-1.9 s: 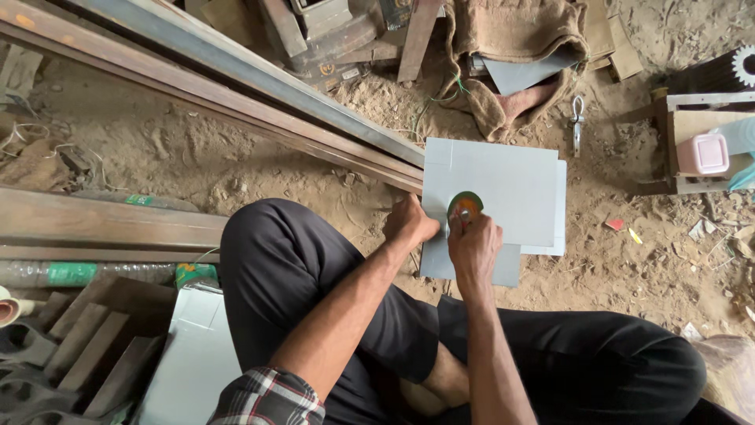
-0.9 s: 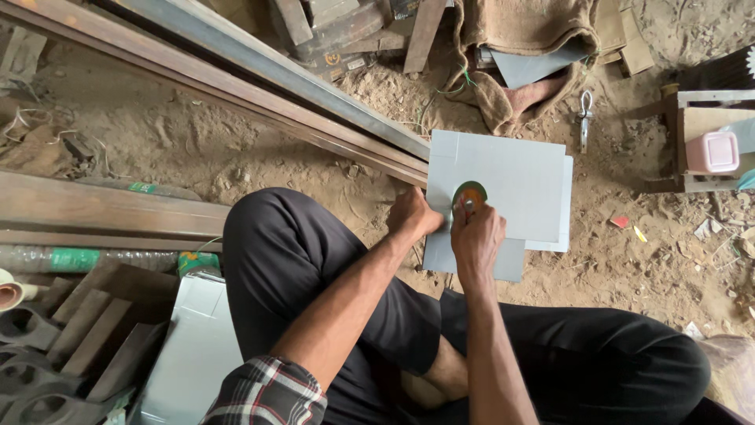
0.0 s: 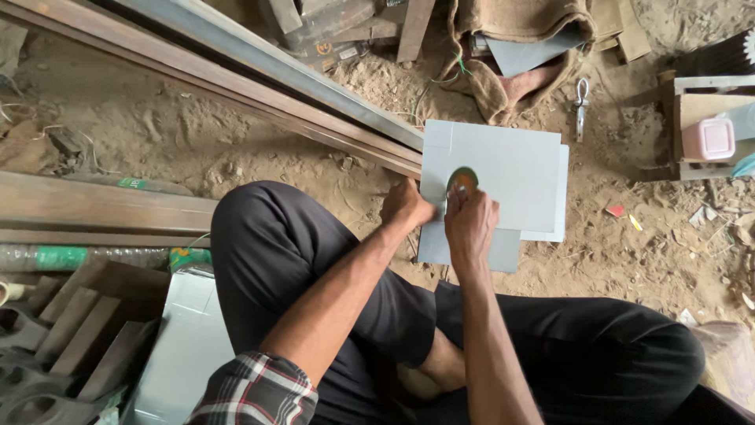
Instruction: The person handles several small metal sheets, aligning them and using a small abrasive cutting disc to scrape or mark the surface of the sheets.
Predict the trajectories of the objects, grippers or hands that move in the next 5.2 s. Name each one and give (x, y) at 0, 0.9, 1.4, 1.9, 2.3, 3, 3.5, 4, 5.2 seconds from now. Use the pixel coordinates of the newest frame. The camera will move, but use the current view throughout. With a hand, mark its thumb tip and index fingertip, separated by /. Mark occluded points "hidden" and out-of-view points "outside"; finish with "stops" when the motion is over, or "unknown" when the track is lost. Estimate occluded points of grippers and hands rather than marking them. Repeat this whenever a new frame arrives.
green and orange abrasive disc: (461, 188) (553, 238) (556, 242) (489, 235) (464, 214) (449, 205) (449, 202) (451, 201) (450, 194)
light grey metal sheet: (491, 176) (496, 180) (517, 242) (513, 244) (506, 232) (501, 227) stops
left hand: (430, 208)/(420, 201) (443, 195)/(431, 182) (446, 222)/(444, 208) (431, 213)/(423, 197) (422, 206)/(413, 192) (423, 203)/(396, 179) (421, 200)/(405, 186) (421, 194)/(409, 178) (424, 192)/(408, 169)
right hand: (455, 193)/(462, 199) (543, 234)/(539, 234) (545, 242)/(545, 239) (488, 239)/(490, 238) (461, 224)/(465, 217) (451, 214)/(450, 206) (450, 208)/(452, 202) (455, 209)/(455, 209) (452, 203)/(455, 198)

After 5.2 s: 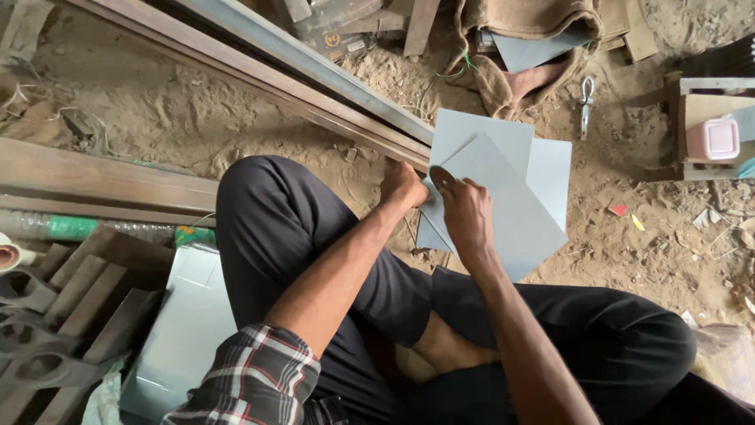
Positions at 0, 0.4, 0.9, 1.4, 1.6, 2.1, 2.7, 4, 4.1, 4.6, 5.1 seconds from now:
green and orange abrasive disc: (444, 182) (452, 198) (545, 223) (532, 224) (536, 216) (513, 213) stops
light grey metal sheet: (493, 209) (493, 209) (493, 209) (493, 209) (474, 196) (490, 183) (509, 177) stops
small square metal piece: (432, 196) (431, 192) (428, 98) (430, 158) (428, 166) (428, 156) (438, 190) (437, 211) stops
left hand: (420, 183)/(405, 161) (424, 184)/(404, 176) (426, 103)/(410, 94) (424, 149)/(420, 138) (425, 161)/(424, 157) (423, 155)/(427, 156) (427, 187)/(422, 175) (422, 201)/(415, 197) stops
right hand: (445, 190)/(448, 186) (454, 206)/(452, 197) (538, 222)/(543, 227) (523, 226)/(527, 234) (528, 222)/(530, 222) (509, 220)/(513, 213) stops

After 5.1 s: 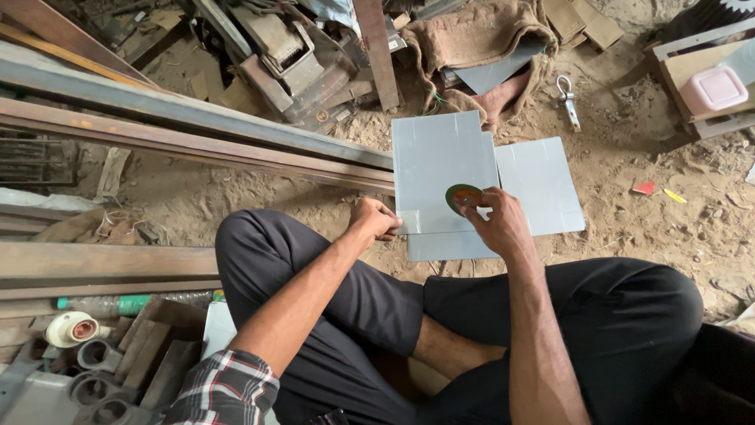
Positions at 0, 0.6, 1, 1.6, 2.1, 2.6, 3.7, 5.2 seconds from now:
left hand: (401, 220)/(395, 220) (400, 217)/(394, 216) (400, 217)/(395, 216) (400, 214)/(395, 215) (376, 193)/(380, 188) (378, 185)/(386, 182) (382, 196)/(390, 209) (409, 215)/(398, 217)
right hand: (464, 209)/(471, 203) (463, 209)/(471, 204) (463, 210)/(473, 203) (464, 208)/(472, 202) (463, 209)/(472, 205) (459, 220)/(468, 218) (460, 211)/(467, 209) (461, 212)/(466, 211)

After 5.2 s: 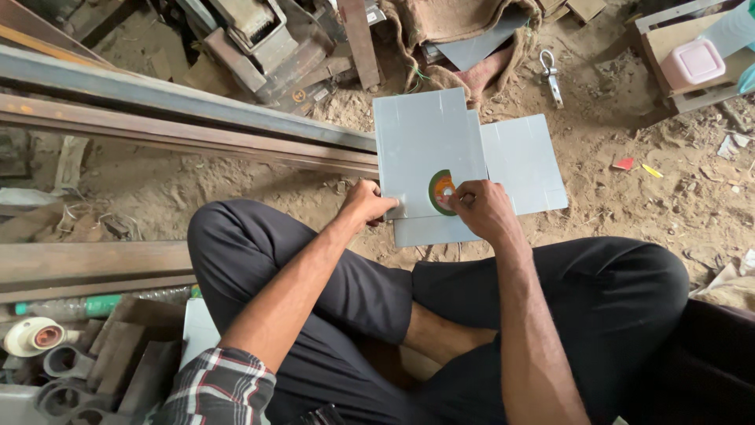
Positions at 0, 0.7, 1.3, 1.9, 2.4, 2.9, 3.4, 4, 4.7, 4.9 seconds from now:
green and orange abrasive disc: (445, 192) (393, 221) (393, 220) (427, 202) (412, 194) (411, 190) (416, 193) (421, 212) (418, 192) (422, 201)
right hand: (451, 199)/(455, 197) (403, 222)/(404, 217) (404, 221)/(405, 217) (417, 202)/(429, 210) (405, 195)/(414, 212) (404, 193)/(420, 201) (408, 197)/(423, 207) (413, 215)/(429, 222) (410, 197)/(426, 204) (414, 205)/(430, 218)

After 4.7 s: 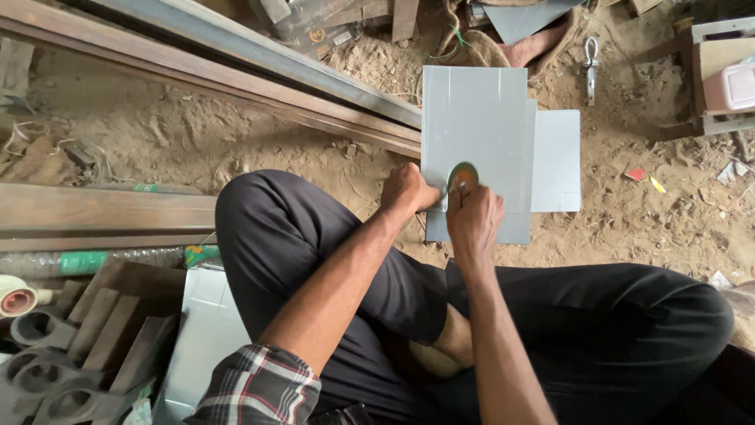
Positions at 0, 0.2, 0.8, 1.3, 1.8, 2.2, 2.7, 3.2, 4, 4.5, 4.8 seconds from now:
green and orange abrasive disc: (462, 184) (463, 193) (463, 206) (464, 208) (463, 205) (464, 207) (464, 202) (522, 196) (528, 206) (506, 200) (494, 199)
light grey metal sheet: (474, 139) (474, 139) (474, 139) (474, 139) (474, 139) (474, 139) (474, 139) (471, 140) (487, 181) (483, 180) (477, 177)
small square metal piece: (438, 199) (438, 200) (440, 198) (441, 199) (439, 198) (439, 198) (439, 198) (434, 190) (421, 180) (422, 174) (412, 171)
left hand: (433, 194)/(419, 189) (432, 193)/(418, 189) (433, 192)/(420, 190) (432, 193)/(420, 189) (437, 192)/(421, 192) (431, 193)/(420, 187) (435, 191)/(420, 185) (438, 183)/(425, 174) (422, 178)/(426, 162) (420, 170)/(420, 149) (416, 168)/(416, 143)
right hand: (454, 187)/(467, 198) (454, 197)/(467, 213) (455, 213)/(466, 217) (458, 217)/(471, 223) (456, 211)/(467, 224) (455, 210)/(461, 226) (455, 207)/(469, 216) (510, 200)/(509, 204) (520, 205)/(510, 219) (499, 201)/(495, 208) (486, 209)/(493, 198)

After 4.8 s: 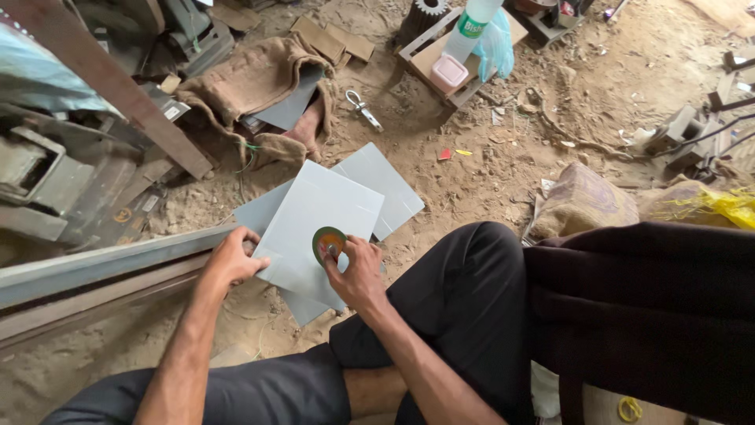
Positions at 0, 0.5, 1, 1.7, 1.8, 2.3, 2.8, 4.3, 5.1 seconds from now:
green and orange abrasive disc: (330, 247) (328, 262) (334, 251) (283, 256) (282, 254) (273, 249) (261, 246) (271, 254) (296, 224)
light grey metal sheet: (319, 234) (320, 241) (337, 239) (325, 245) stops
small square metal piece: (269, 264) (268, 270) (284, 260) hidden hidden hidden hidden hidden hidden
left hand: (268, 260)/(257, 241) (264, 267)/(235, 244) (280, 263)/(263, 259) (271, 263)/(260, 261) (269, 263)/(257, 258) (265, 265)/(258, 258) (264, 262)/(258, 256) (262, 258)/(256, 250) (269, 256)/(255, 250)
right hand: (329, 259)/(330, 246) (340, 271)/(344, 251) (334, 255)/(337, 254) (278, 267)/(296, 270) (278, 262)/(296, 270) (270, 261)/(285, 264) (257, 253)/(268, 253) (265, 260)/(266, 253) (296, 231)/(301, 231)

